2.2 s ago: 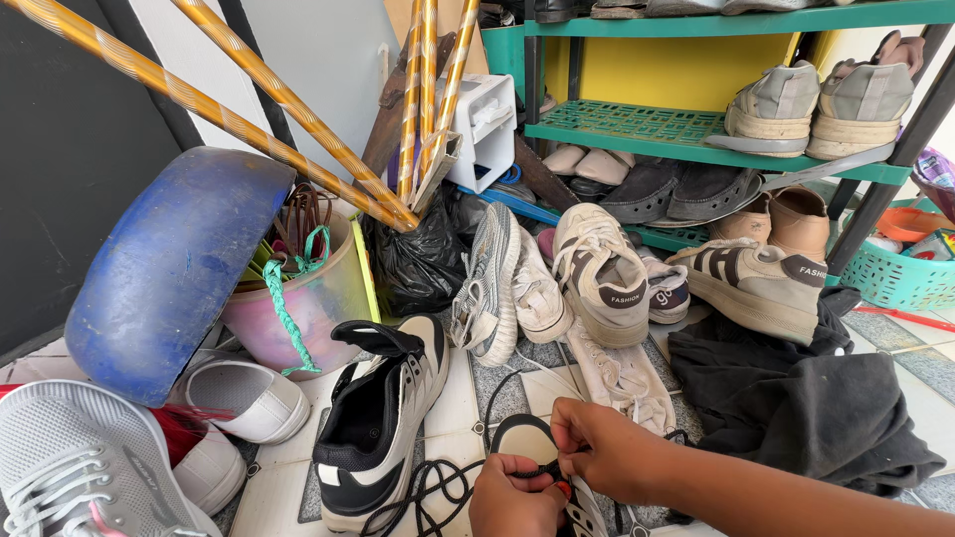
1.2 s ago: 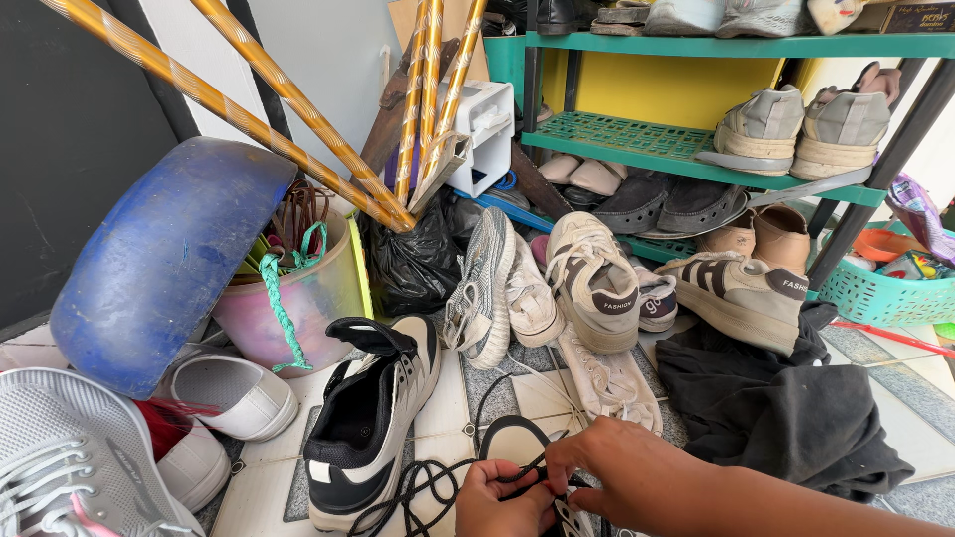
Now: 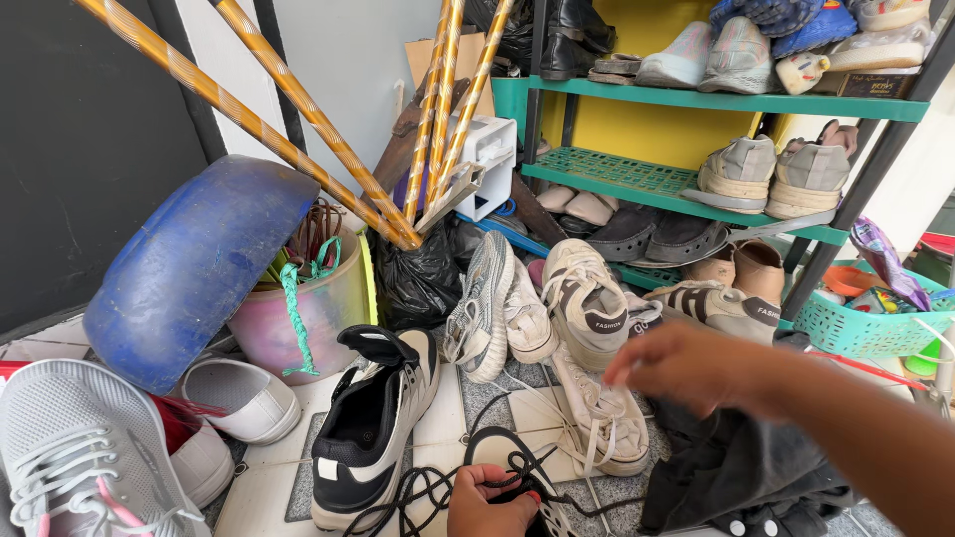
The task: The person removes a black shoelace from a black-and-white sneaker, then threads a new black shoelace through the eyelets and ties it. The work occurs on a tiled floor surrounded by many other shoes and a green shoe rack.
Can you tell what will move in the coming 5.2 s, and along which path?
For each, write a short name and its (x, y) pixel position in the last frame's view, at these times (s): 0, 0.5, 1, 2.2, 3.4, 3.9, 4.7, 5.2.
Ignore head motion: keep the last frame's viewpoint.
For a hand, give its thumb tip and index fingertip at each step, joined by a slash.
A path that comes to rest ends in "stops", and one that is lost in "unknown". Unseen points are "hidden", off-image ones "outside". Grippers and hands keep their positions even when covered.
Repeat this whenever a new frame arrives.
black-and-white sneaker: (515, 485) (516, 489) (524, 496) (535, 509) (541, 519) (548, 523) (542, 516) (538, 509)
black shoelace: (534, 474) (562, 502) (540, 488) (479, 468) (477, 474) (482, 470) (486, 467) (479, 438)
left hand: (534, 496)/(502, 476) (534, 508)/(487, 489) (447, 453)/(435, 450) (531, 525)/(450, 518) (536, 524)/(480, 522) (520, 522)/(479, 531) (517, 513)/(486, 508) (439, 410)/(447, 421)
right hand: (623, 381)/(611, 382) (649, 518)/(668, 518) (688, 517)/(701, 522) (511, 470)/(511, 471) (504, 487)/(499, 485) (497, 492)/(498, 480) (514, 504)/(499, 497) (489, 466)/(496, 468)

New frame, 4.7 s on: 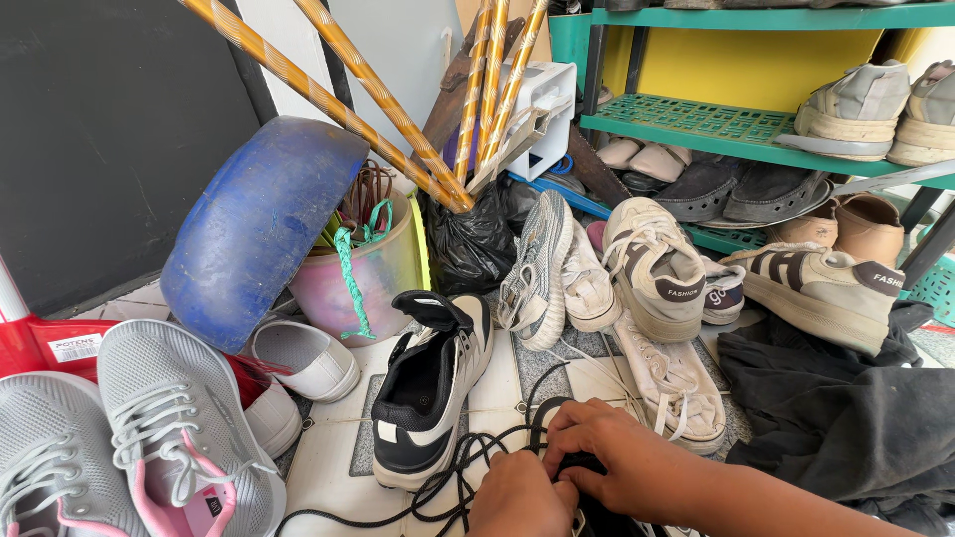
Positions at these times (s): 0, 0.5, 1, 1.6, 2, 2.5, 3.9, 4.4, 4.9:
black-and-white sneaker: (594, 495) (593, 493) (581, 485) (563, 484) (579, 484) (589, 486) (589, 486) (595, 490) (593, 496)
black shoelace: (534, 445) (528, 418) (610, 297) (507, 455) (568, 461) (582, 458) (585, 470) (593, 473) (550, 402)
left hand: (567, 492)/(535, 485) (485, 388)/(493, 399) (556, 430)/(573, 459) (485, 475)/(497, 478) (560, 479)/(551, 458) (583, 502)/(544, 459) (555, 498)/(533, 497) (562, 517)/(541, 510) (533, 269)/(530, 284)
right hand: (566, 485)/(550, 477) (540, 447)/(547, 448) outside (594, 510)/(602, 479) (604, 480)/(609, 470) (604, 478)/(599, 460) (635, 498)/(646, 502) (647, 494)/(651, 498) (655, 335)/(638, 359)

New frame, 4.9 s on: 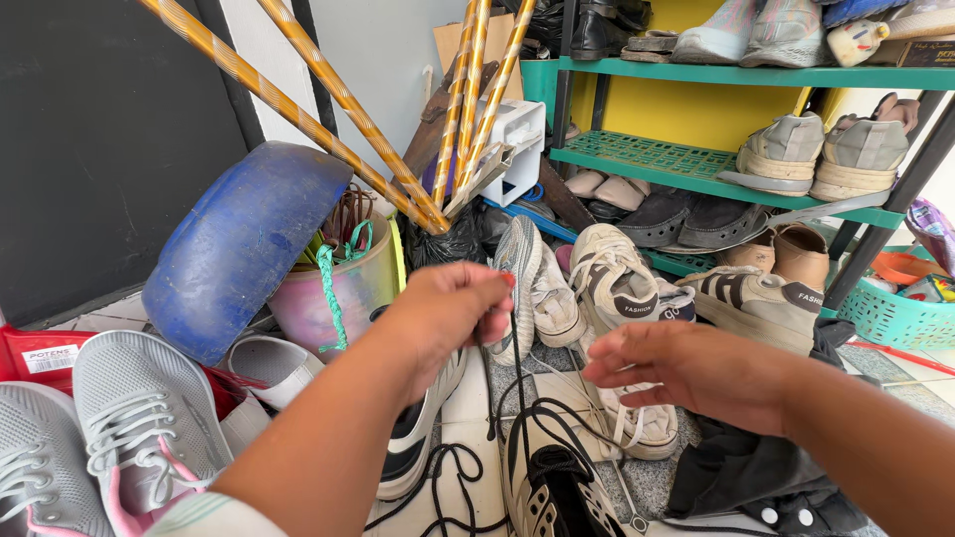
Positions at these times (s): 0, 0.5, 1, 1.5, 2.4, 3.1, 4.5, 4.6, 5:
black-and-white sneaker: (558, 492) (558, 492) (558, 492) (576, 484) (565, 482) (557, 497) (575, 496) stops
black shoelace: (522, 403) (498, 328) (595, 438) (589, 429) (596, 441) (523, 436) (542, 506) (545, 506) (586, 470)
left hand: (508, 282)/(506, 296) (563, 167)/(566, 143) (561, 354)/(530, 333) (579, 481)/(591, 482) (585, 510)/(587, 489) (396, 363)/(400, 361) outside outside (567, 519)/(535, 490)
right hand: (617, 342)/(603, 365) (591, 296)/(526, 316) (720, 327)/(715, 343) (634, 404)/(615, 439) (604, 480)/(603, 466) (595, 457)/(616, 452) (615, 513)/(613, 488) (617, 518)/(618, 488) (592, 466)/(591, 458)

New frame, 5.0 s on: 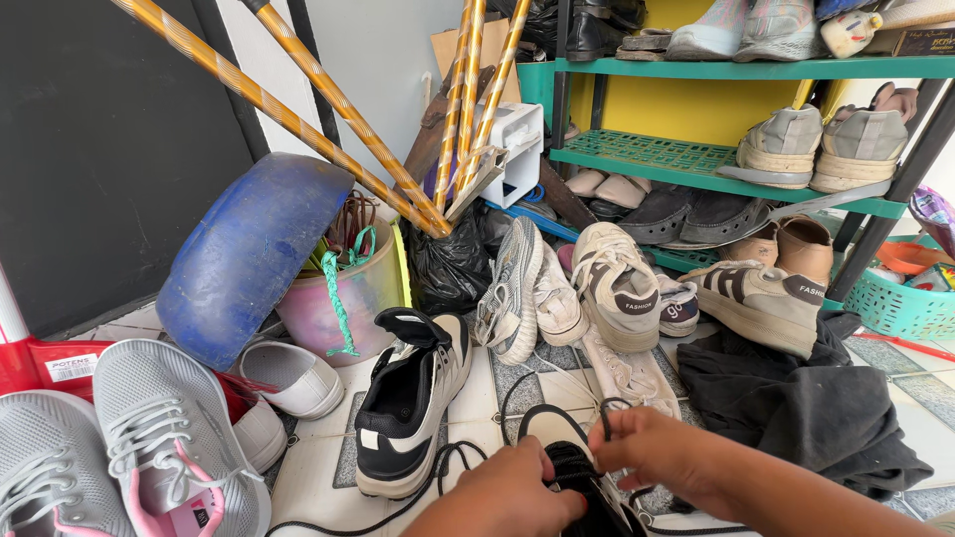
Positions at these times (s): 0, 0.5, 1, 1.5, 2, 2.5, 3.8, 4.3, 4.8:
black shoelace: (585, 462) (584, 383) (698, 427) (566, 447) (540, 470) (536, 477) (542, 449) (555, 427) (556, 433)
left hand: (567, 510)/(536, 484) (598, 328)/(609, 353) (570, 489)/(523, 465) (561, 513)/(564, 517) (568, 522)/(527, 494) (562, 532)/(516, 498) (552, 506)/(532, 473) (543, 454)/(518, 432) (539, 450)/(541, 446)
right hand: (590, 458)/(590, 451) (731, 195)/(717, 223) (811, 126)/(774, 131) (569, 438)/(567, 427) (548, 463)/(545, 468) (541, 473)/(552, 481) (559, 505)/(567, 492) (585, 498)/(574, 502) (585, 497)/(578, 488)

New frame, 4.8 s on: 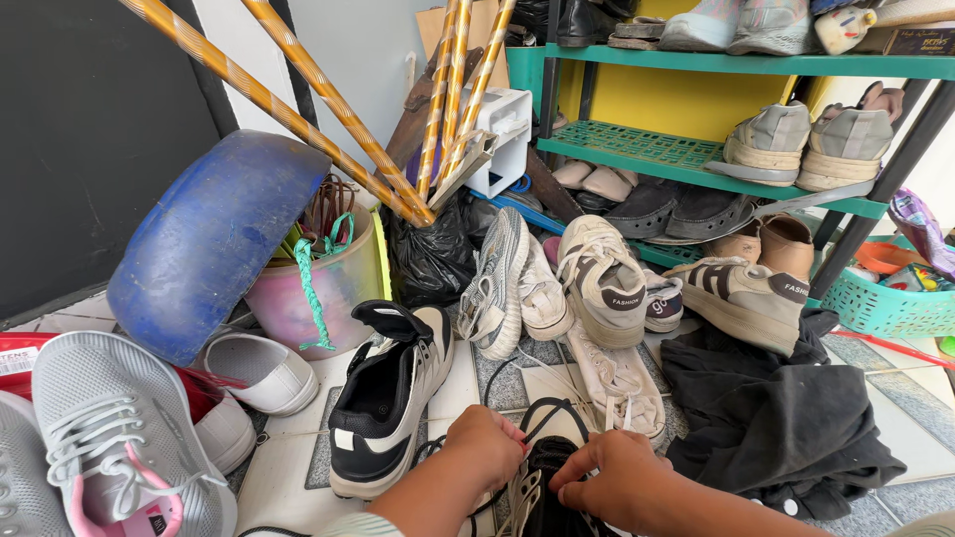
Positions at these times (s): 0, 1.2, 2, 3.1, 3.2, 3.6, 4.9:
black-and-white sneaker: (555, 483) (547, 481) (562, 485) (552, 483) (550, 482) (541, 479) (499, 446)
black shoelace: (540, 436) (530, 448) (601, 412) (553, 478) (553, 480) (541, 479) (658, 388)
left hand: (522, 453)/(524, 449) (531, 487)/(514, 460) (536, 507)/(515, 454) outside/(493, 445) (539, 535)/(478, 460) (498, 494)/(488, 480) (574, 458)/(552, 419)
right hand: (569, 504)/(562, 493) (541, 494)/(546, 483) (748, 291)/(722, 296) (581, 511)/(587, 499) (584, 517)/(588, 509) (576, 518)/(583, 518) (913, 308)/(909, 291)

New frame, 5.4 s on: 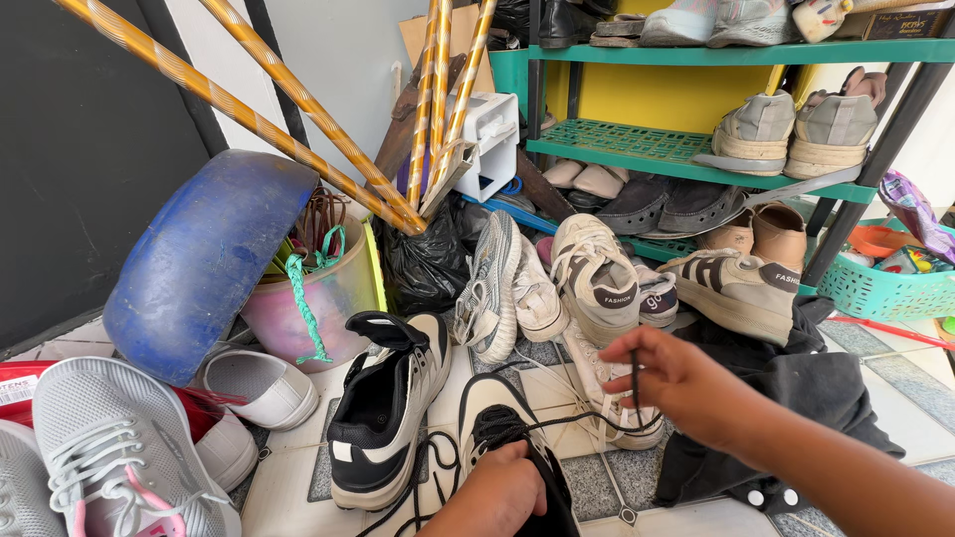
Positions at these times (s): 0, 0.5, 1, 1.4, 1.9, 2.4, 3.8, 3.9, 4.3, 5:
black-and-white sneaker: (510, 455) (520, 455) (523, 459) (526, 460) (524, 461) (519, 457) (534, 471) (534, 468) (529, 472) (518, 475)
black shoelace: (575, 419) (565, 435) (557, 440) (557, 444) (543, 443) (519, 442) (518, 440) (517, 443) (517, 443) (515, 357)
left hand: (538, 497)/(529, 449) (570, 476)/(553, 479) (538, 486)/(556, 472) (544, 485)/(562, 473) (535, 480)/(549, 465) (531, 477)/(530, 477) (486, 506)/(496, 487) (503, 512)/(506, 502) (486, 519)/(479, 510) (386, 191)/(396, 175)
right hand: (624, 379)/(605, 356) (590, 427)/(571, 427) (578, 446)/(581, 444) (582, 455)/(581, 442) (560, 455)/(566, 453) (539, 474)/(526, 458) (531, 472)/(520, 458) (537, 515)/(537, 481) (569, 519)/(557, 501) (548, 411)/(555, 426)

